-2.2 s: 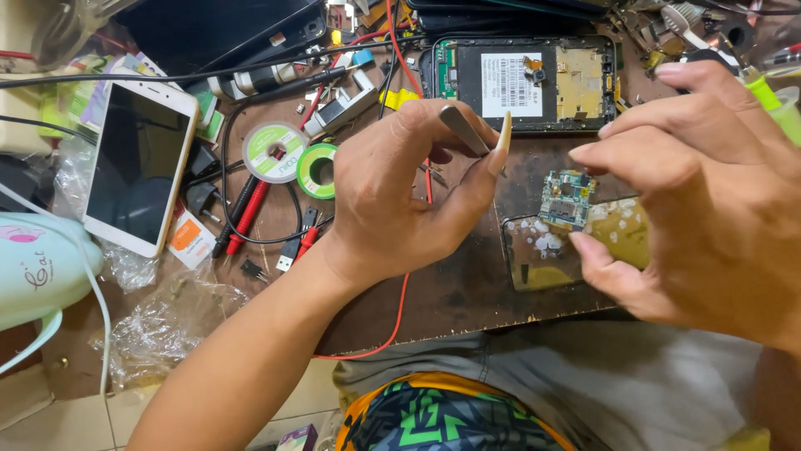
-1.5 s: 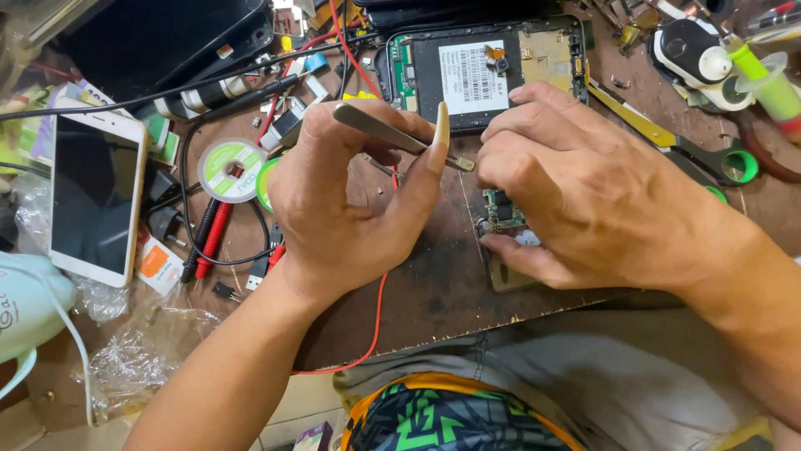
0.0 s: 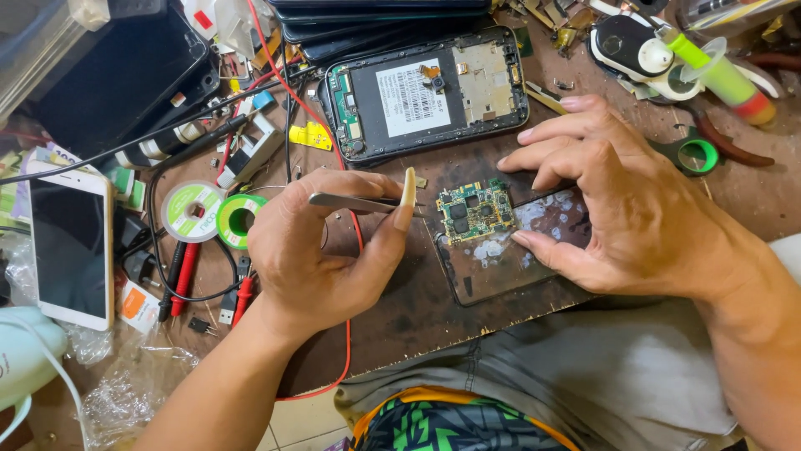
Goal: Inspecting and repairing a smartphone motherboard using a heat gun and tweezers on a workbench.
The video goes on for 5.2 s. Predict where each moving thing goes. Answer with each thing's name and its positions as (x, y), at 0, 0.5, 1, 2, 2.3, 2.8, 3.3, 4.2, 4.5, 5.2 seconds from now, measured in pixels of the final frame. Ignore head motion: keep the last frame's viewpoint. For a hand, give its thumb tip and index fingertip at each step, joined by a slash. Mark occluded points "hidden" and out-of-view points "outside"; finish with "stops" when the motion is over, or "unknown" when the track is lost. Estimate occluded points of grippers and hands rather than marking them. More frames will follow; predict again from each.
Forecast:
left hand: (400, 204)/(364, 193) (400, 205)/(365, 186) (399, 204)/(357, 184) (399, 201)/(371, 190) (399, 202)/(372, 191) (401, 202)/(342, 179) (401, 201)/(373, 193) (401, 201)/(374, 192) (401, 201)/(374, 190) (402, 201)/(353, 182)
right hand: (512, 235)/(548, 179) (508, 230)/(543, 184) (508, 231)/(538, 185) (508, 227)/(536, 189) (506, 228)/(534, 193) (503, 237)/(537, 193) (501, 241)/(540, 194) (501, 247)/(549, 197) (501, 242)/(545, 195) (529, 219)/(575, 169)

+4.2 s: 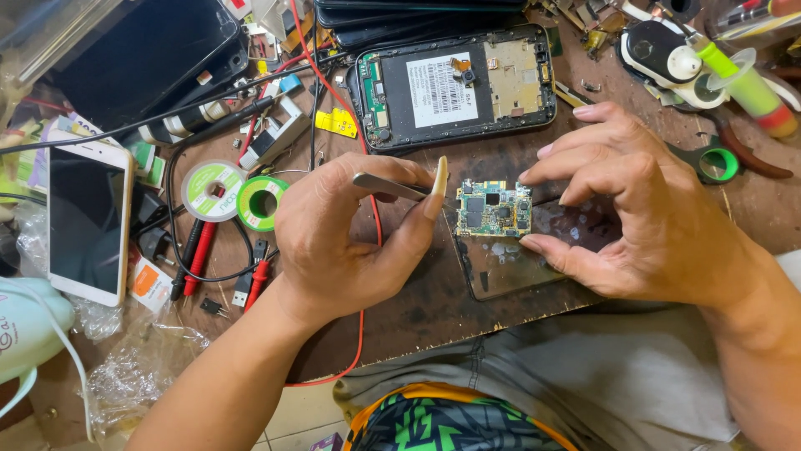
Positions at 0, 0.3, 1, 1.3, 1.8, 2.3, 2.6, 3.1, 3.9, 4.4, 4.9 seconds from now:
metal tweezers: (403, 190) (404, 191) (402, 192) (406, 189) (506, 251) (714, 124) (704, 85) (679, 184) (652, 196) stops
left hand: (434, 188)/(409, 177) (434, 188)/(409, 175) (434, 189)/(393, 164) (436, 190)/(375, 152) (482, 238)/(502, 221) (467, 208)/(463, 188) (423, 166)/(419, 176) (377, 133)/(380, 152) (388, 139)/(391, 158) stops
right hand: (523, 242)/(580, 194) (523, 238)/(576, 191) (552, 217)/(605, 168) (591, 176)/(645, 155) (538, 248)/(542, 161) (800, 137)/(733, 85) (702, 82)/(701, 72) (603, 179)/(628, 168) (584, 193)/(616, 179) stops

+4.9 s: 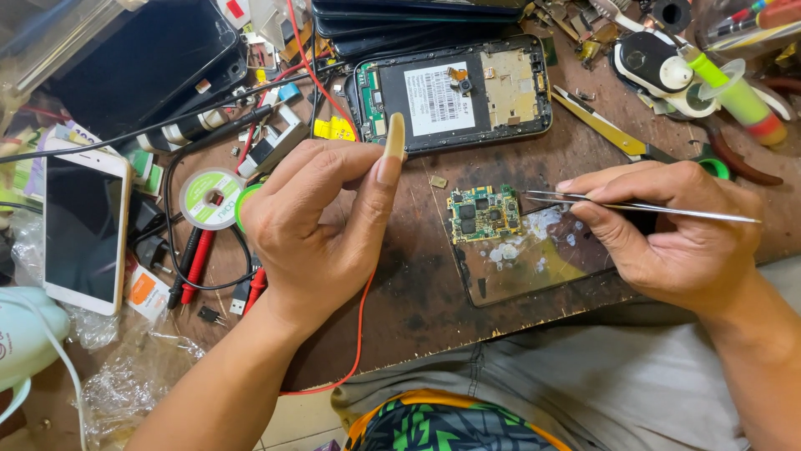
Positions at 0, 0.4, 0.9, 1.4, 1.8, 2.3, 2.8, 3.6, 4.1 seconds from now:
metal tweezers: (642, 208) (638, 207) (639, 199) (639, 198) (640, 198) (640, 197) (642, 197) (648, 227) (641, 224)
left hand: (385, 153)/(389, 175) (387, 153)/(391, 174) (377, 149)/(382, 165) (366, 147)/(373, 165) (374, 151)/(379, 167) (376, 151)/(381, 170) (378, 150)/(381, 169) (459, 278)/(432, 267) (464, 265)/(447, 247)
right hand: (574, 205)/(607, 191) (569, 204)/(600, 193) (572, 200)/(599, 188) (572, 196)/(597, 188) (572, 195)/(598, 187) (573, 198)/(599, 186) (576, 196)/(605, 182) (577, 226)/(613, 214) (576, 219)/(607, 211)

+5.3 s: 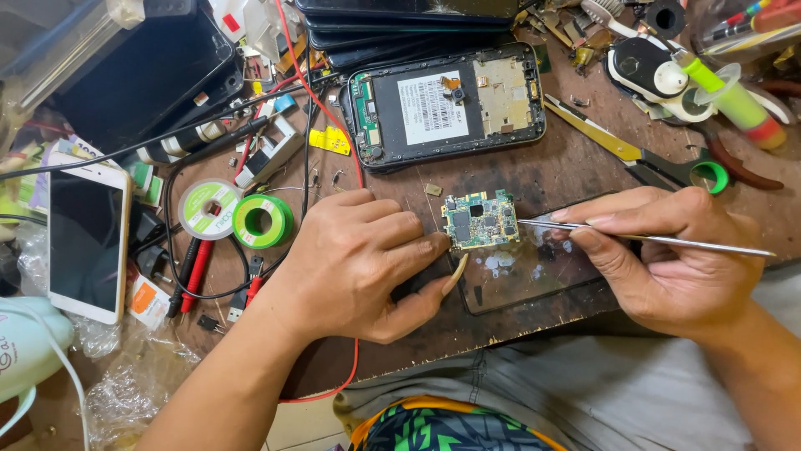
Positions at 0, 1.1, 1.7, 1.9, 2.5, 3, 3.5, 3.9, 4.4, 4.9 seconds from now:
small green phone motherboard: (481, 219) (480, 219) (462, 226) (461, 231) (447, 226) (450, 234) (499, 230) (510, 218) (505, 214) (510, 208)
metal tweezers: (645, 237) (651, 244) (609, 256) (605, 262) (591, 236) (562, 187) (603, 145) (604, 135) stops
left hand: (459, 275)/(435, 252) (460, 276)/(436, 252) (453, 273)/(426, 240) (457, 278)/(431, 241) (440, 259)/(429, 240) (443, 263)/(432, 246) (447, 266)/(428, 221) (447, 256)/(423, 248) (453, 263)/(428, 254) (454, 265)/(427, 253)
right hand: (578, 234)/(613, 221) (581, 243)/(617, 226) (540, 253)/(555, 239) (532, 261)/(550, 248) (530, 243)/(563, 219) (511, 208)/(527, 186) (558, 162)/(594, 135) (565, 148)/(603, 112) (567, 147)/(602, 115) (572, 141)/(607, 110)

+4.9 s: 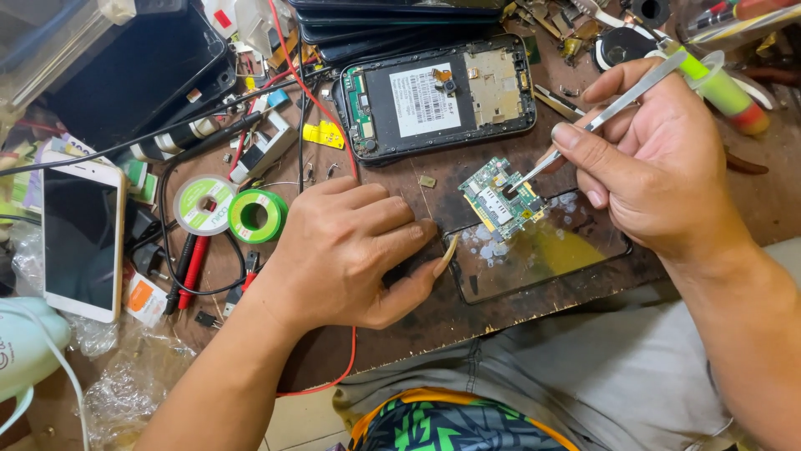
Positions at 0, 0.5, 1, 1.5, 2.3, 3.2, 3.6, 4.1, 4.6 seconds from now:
small green phone motherboard: (503, 198) (492, 196) (491, 196) (491, 199) (492, 201) (491, 215) (488, 219) (486, 227) (517, 234)
metal tweezers: (597, 121) (597, 123) (595, 125) (591, 128) (592, 129) (590, 136) (585, 134) (640, 173) (639, 191)
left hand: (449, 253)/(422, 243) (447, 256)/(438, 229) (447, 255)/(437, 230) (447, 256)/(434, 232) (448, 256)/(433, 232) (447, 253)/(436, 220) (445, 242)/(445, 196) (457, 285)/(446, 205) (471, 330)/(470, 270)
right hand: (562, 129)/(595, 99) (561, 136)/(599, 104) (560, 138)/(597, 107) (558, 139)/(594, 108) (557, 142)/(593, 111) (551, 152)/(588, 124) (545, 155)/(576, 123) (573, 184)/(599, 184) (610, 209)/(622, 198)

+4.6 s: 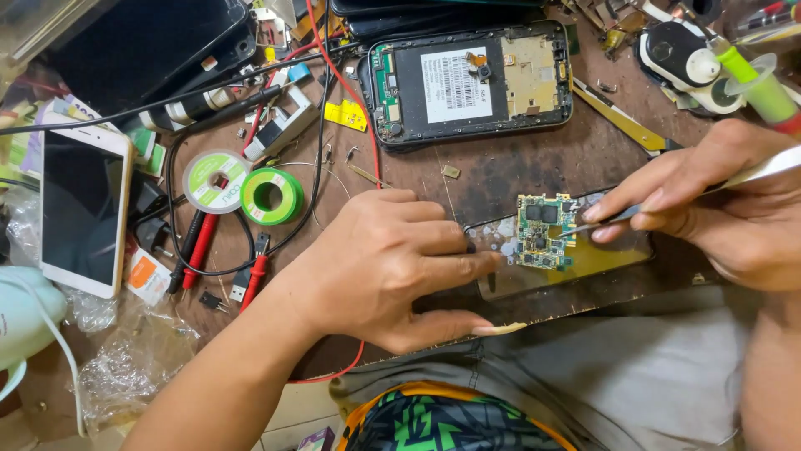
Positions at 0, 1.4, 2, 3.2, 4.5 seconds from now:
small green phone motherboard: (546, 232) (521, 212) (499, 203) (502, 196) (502, 196)
metal tweezers: (682, 194) (611, 107) (588, 108) (646, 152) (548, 131)
left hand: (497, 329)/(497, 266) (493, 290)/(464, 250) (495, 280)/(470, 242) (491, 260)/(445, 234) (487, 268)/(430, 255)
right hand: (648, 212)/(662, 201) (580, 149)/(593, 94) (549, 146)/(571, 100) (597, 180)/(615, 149) (500, 148)/(534, 123)

